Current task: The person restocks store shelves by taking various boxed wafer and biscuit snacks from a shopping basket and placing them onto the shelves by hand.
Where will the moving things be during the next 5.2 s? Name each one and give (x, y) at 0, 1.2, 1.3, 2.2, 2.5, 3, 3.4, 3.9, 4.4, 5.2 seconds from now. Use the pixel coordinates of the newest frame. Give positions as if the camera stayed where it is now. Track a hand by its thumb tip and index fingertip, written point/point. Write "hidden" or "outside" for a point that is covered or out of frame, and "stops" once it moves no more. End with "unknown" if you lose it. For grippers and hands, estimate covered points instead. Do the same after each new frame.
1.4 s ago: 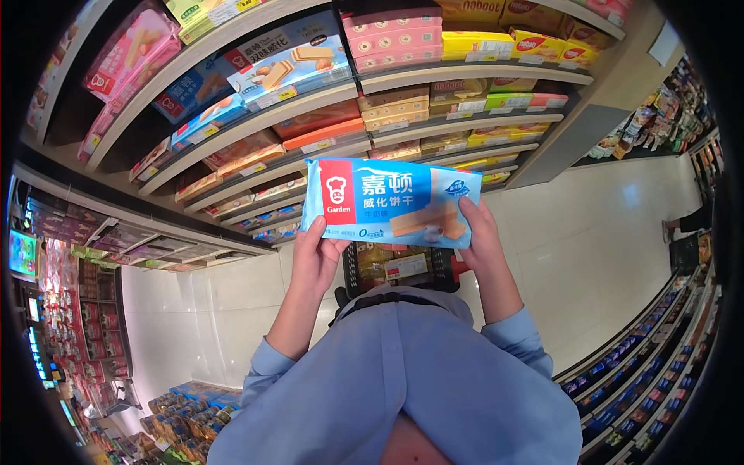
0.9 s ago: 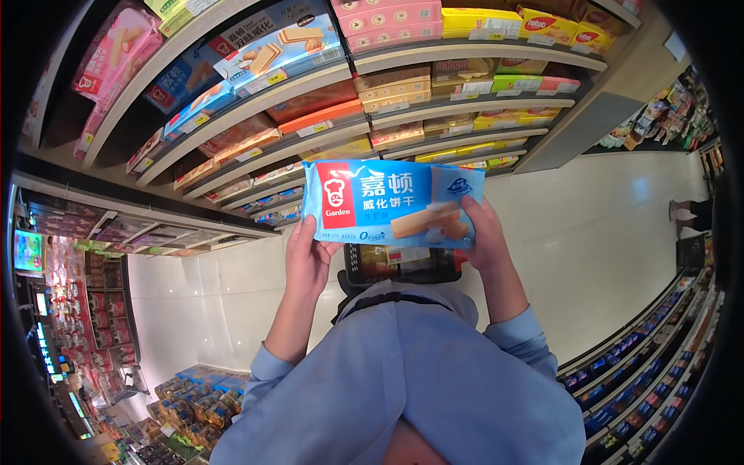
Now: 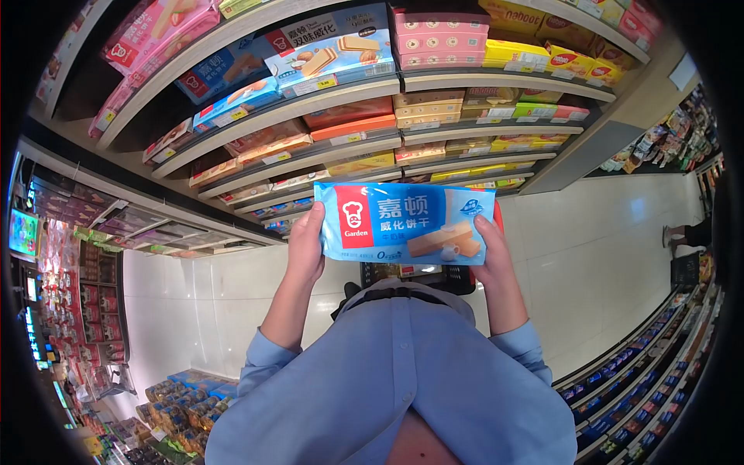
blue Garden wafer pack: (403, 223) (431, 250) (435, 249) (422, 244) (419, 240) (416, 236) (355, 219) (230, 135) (230, 89) (230, 86)
left hand: (317, 203)/(337, 204) (353, 231)/(370, 230) (361, 231)/(375, 229) (378, 253)/(374, 237) (378, 248)/(369, 231) (381, 241)/(370, 224) (316, 226)/(309, 214) (194, 160)/(187, 149) (191, 103)/(188, 103) (193, 113)/(183, 109)
right hand: (478, 217)/(463, 203) (504, 230)/(480, 228) (508, 231)/(484, 229) (492, 229)/(473, 222) (479, 232)/(471, 223) (468, 225)/(465, 215) (394, 202)/(402, 192) (250, 127)/(262, 95) (238, 74)/(254, 66) (237, 100)/(256, 69)

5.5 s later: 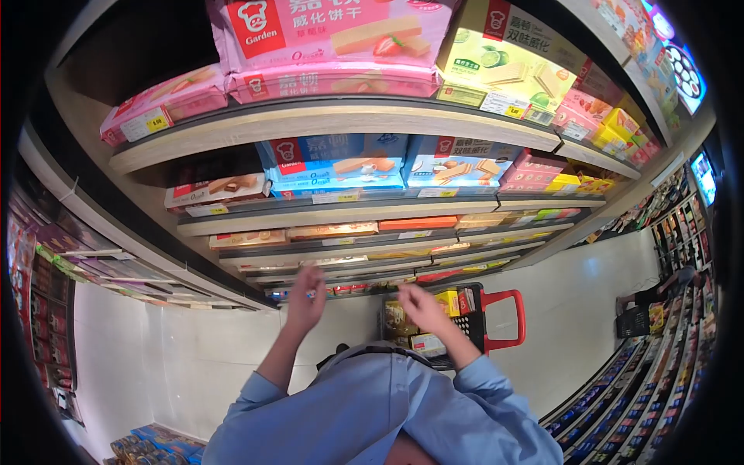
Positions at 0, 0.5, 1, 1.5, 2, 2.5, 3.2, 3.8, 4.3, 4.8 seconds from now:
pink Nabati wafer box: (426, 315) (426, 315) (426, 315) (426, 315) (426, 315) (426, 315) (429, 314) (440, 324) (457, 346) (468, 370)
left hand: (322, 288)/(313, 263) (282, 367)/(277, 365) (347, 329)/(344, 321) (300, 362)/(294, 356) (345, 358)/(341, 351) (399, 373)/(393, 366) (439, 317)/(431, 312) (452, 329)/(445, 329) (442, 348)/(433, 341) (455, 399)/(450, 380)
right hand: (402, 300)/(399, 293) (459, 386)/(457, 391) (439, 350)/(438, 352) (451, 394)/(452, 399) (449, 361)/(448, 364) (451, 345)/(453, 337) (433, 327)/(436, 318) (444, 330)/(452, 331) (495, 352)/(489, 337) (486, 389)/(480, 375)

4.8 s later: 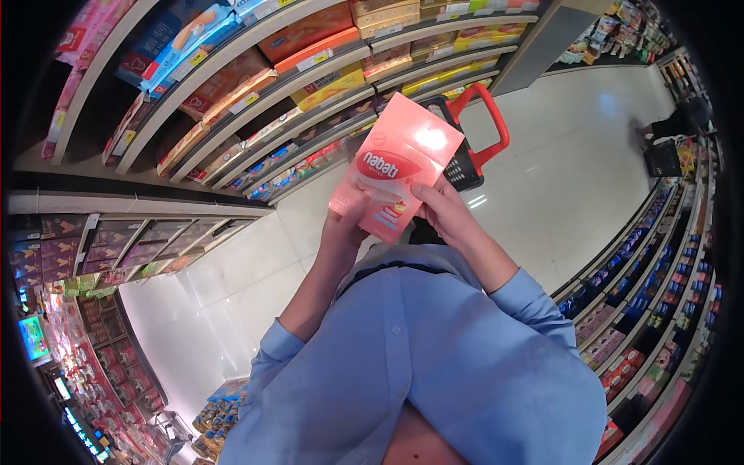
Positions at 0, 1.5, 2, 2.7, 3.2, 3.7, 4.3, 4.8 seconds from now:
pink Nabati wafer box: (396, 167) (519, 164) (490, 86) (506, 86) (563, 91) (586, 88) (558, 39) (541, 11)
left hand: (358, 201)/(365, 183) (530, 182)/(523, 155) (495, 90)/(491, 83) (480, 87)/(480, 85) (573, 112)/(560, 106) (596, 98)/(579, 88) (557, 44)/(540, 22) (537, 14)/outside
right hand: (415, 183)/(409, 168) (569, 178)/(564, 195) (557, 116)/(531, 102) (556, 92)/(543, 85) (601, 88)/(590, 86) (617, 92)/(608, 89) (582, 43)/(575, 40) (566, 18)/(560, 15)

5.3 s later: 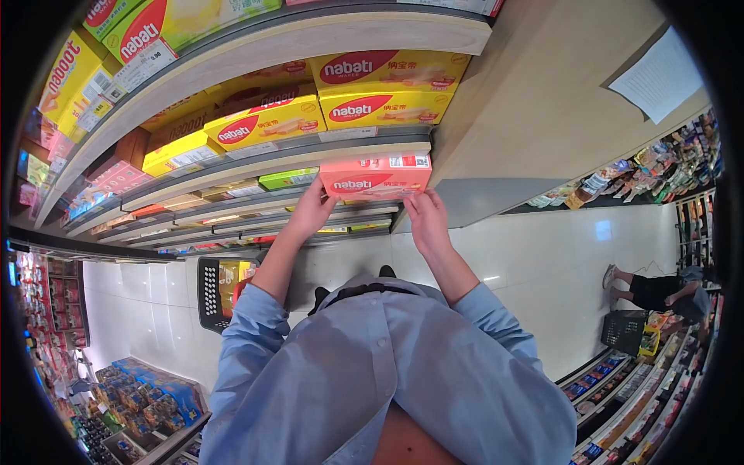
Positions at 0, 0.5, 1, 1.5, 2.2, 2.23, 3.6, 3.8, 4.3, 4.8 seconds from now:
pink Nabati wafer box: (375, 178) (381, 172) (380, 167) (380, 166) (374, 167) stops
left hand: (337, 197)/(336, 176) (342, 187)/(338, 166) (343, 178)/(337, 168) (341, 172)/(333, 165) (337, 165)/(331, 158) (337, 165)/(331, 159) (299, 146)/(293, 131) (299, 148)/(292, 134) (331, 169)/(321, 157) (340, 200)/(334, 167)
right hand: (418, 192)/(418, 185) (418, 184)/(413, 183) (414, 170)/(408, 172) (405, 163)/(396, 169) (399, 155)/(387, 163) (398, 155)/(387, 162) (339, 169)/(336, 171) (340, 169)/(338, 171) (362, 182)/(359, 185) (375, 218)/(371, 221)

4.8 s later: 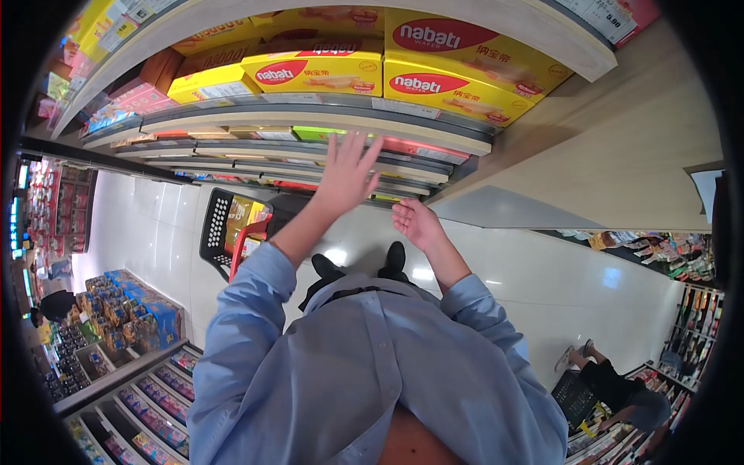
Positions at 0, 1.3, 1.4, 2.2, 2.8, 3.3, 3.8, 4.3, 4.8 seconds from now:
yellow Naboot wafer box: (258, 217) (258, 217) (258, 217) (258, 217) (258, 217) (242, 213) (228, 224) (194, 245) (181, 266)
left hand: (375, 173)/(379, 138) (236, 272)/(226, 246) (235, 272)/(226, 245) (225, 262)/(233, 251) (247, 235)/(252, 217) (239, 226)/(233, 207) (211, 224)/(213, 220) (159, 237)/(171, 229) (135, 269)/(153, 254)
right hand: (406, 200)/(400, 202) (261, 264)/(265, 262) (252, 256)/(256, 254) (216, 245)/(220, 237) (224, 259)/(234, 252) (238, 227)/(248, 227) (235, 231)/(250, 231) (189, 254)/(197, 248) (178, 292)/(176, 279)

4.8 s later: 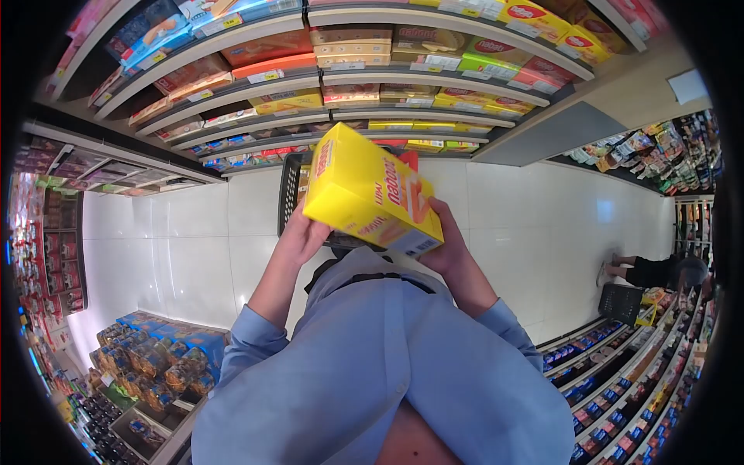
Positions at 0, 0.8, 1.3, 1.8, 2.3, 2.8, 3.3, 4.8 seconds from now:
yellow Naboot wafer box: (372, 192) (451, 245) (458, 222) (444, 217) (427, 217) (427, 224) (421, 192) (386, 217)
left hand: (306, 203)/(327, 179) (431, 252)/(433, 231) (451, 283)/(436, 245) (446, 267)/(439, 235) (426, 253)/(423, 222) (415, 241)/(412, 229) (383, 210)/(355, 163) (366, 247)/(339, 219)
right hand: (431, 199)/(398, 196) (478, 286)/(464, 262) (489, 272)/(476, 248) (491, 278)/(491, 231) (481, 277)/(502, 222) (488, 235)/(460, 204) (482, 225)/(467, 169) (461, 238)/(425, 222)

